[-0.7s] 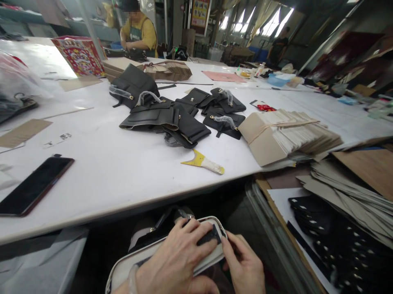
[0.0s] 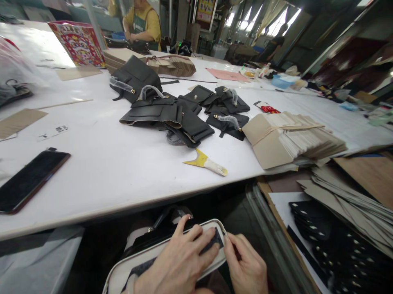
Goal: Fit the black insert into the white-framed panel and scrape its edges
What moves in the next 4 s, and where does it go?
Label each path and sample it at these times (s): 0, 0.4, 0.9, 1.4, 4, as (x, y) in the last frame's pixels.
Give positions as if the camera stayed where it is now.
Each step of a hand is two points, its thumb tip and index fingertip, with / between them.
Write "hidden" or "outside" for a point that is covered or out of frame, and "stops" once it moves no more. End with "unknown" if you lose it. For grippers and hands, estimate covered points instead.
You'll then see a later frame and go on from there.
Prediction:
white-framed bag panel with black insert: (166, 260) (165, 259) (164, 261) (163, 259) (175, 279)
left hand: (217, 284)/(222, 248) outside/(224, 248) outside/(225, 250) outside/(226, 257) (117, 267)/(131, 245)
right hand: (226, 242)/(222, 237) (227, 237)/(222, 237) (227, 241)/(220, 239) (225, 246)/(216, 233) outside

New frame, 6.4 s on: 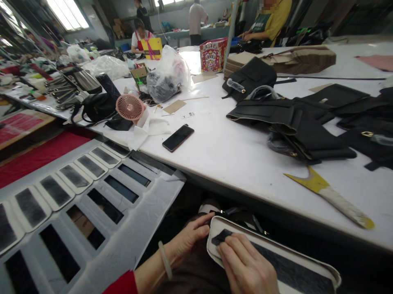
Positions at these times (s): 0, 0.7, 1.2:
left hand: (209, 229)/(216, 216) (215, 228)/(218, 215) (218, 227)/(225, 218)
right hand: (230, 251)/(219, 250) (229, 252)/(219, 247) (230, 251)/(220, 240)

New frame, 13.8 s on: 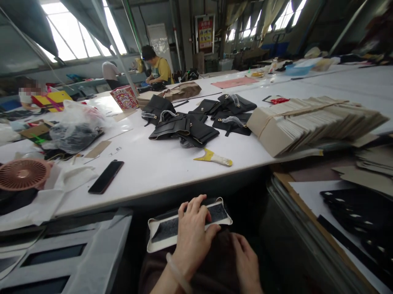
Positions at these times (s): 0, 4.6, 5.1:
left hand: (213, 226)/(211, 223) (225, 238)/(234, 209) (221, 235)/(233, 209)
right hand: (230, 232)/(228, 235) (214, 201)/(205, 204) unknown

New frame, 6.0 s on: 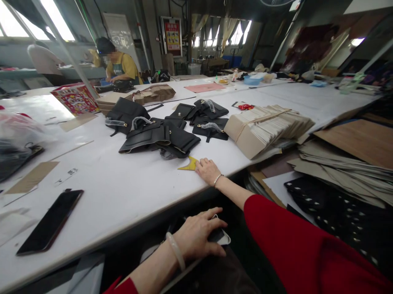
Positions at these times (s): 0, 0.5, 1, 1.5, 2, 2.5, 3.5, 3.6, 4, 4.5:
white-framed bag panel with black insert: (184, 257) (187, 252) (191, 247) (192, 250) (193, 248) (195, 248) (195, 246) (195, 246) (185, 251) (187, 270)
yellow scraper with taped handle: (196, 166) (241, 228) (247, 246) (247, 261) (243, 258) (240, 259) (233, 256) (228, 253) (217, 257) (221, 290)
left hand: (230, 260)/(229, 227) (238, 234)/(237, 217) (230, 250)/(240, 239) (221, 246)/(238, 219) (223, 244)/(236, 213) (223, 243)/(237, 214) (219, 243)/(238, 205) (219, 240)/(237, 205) (231, 231)/(230, 199) (229, 237)/(226, 203)
right hand: (194, 170)/(194, 166) (232, 215)/(231, 226) (234, 235)/(238, 239) (240, 251)/(244, 262) (237, 248)/(242, 259) (233, 246)/(235, 259) (225, 243)/(229, 258) (222, 240)/(224, 256) (216, 241)/(211, 268) (217, 260)/outside

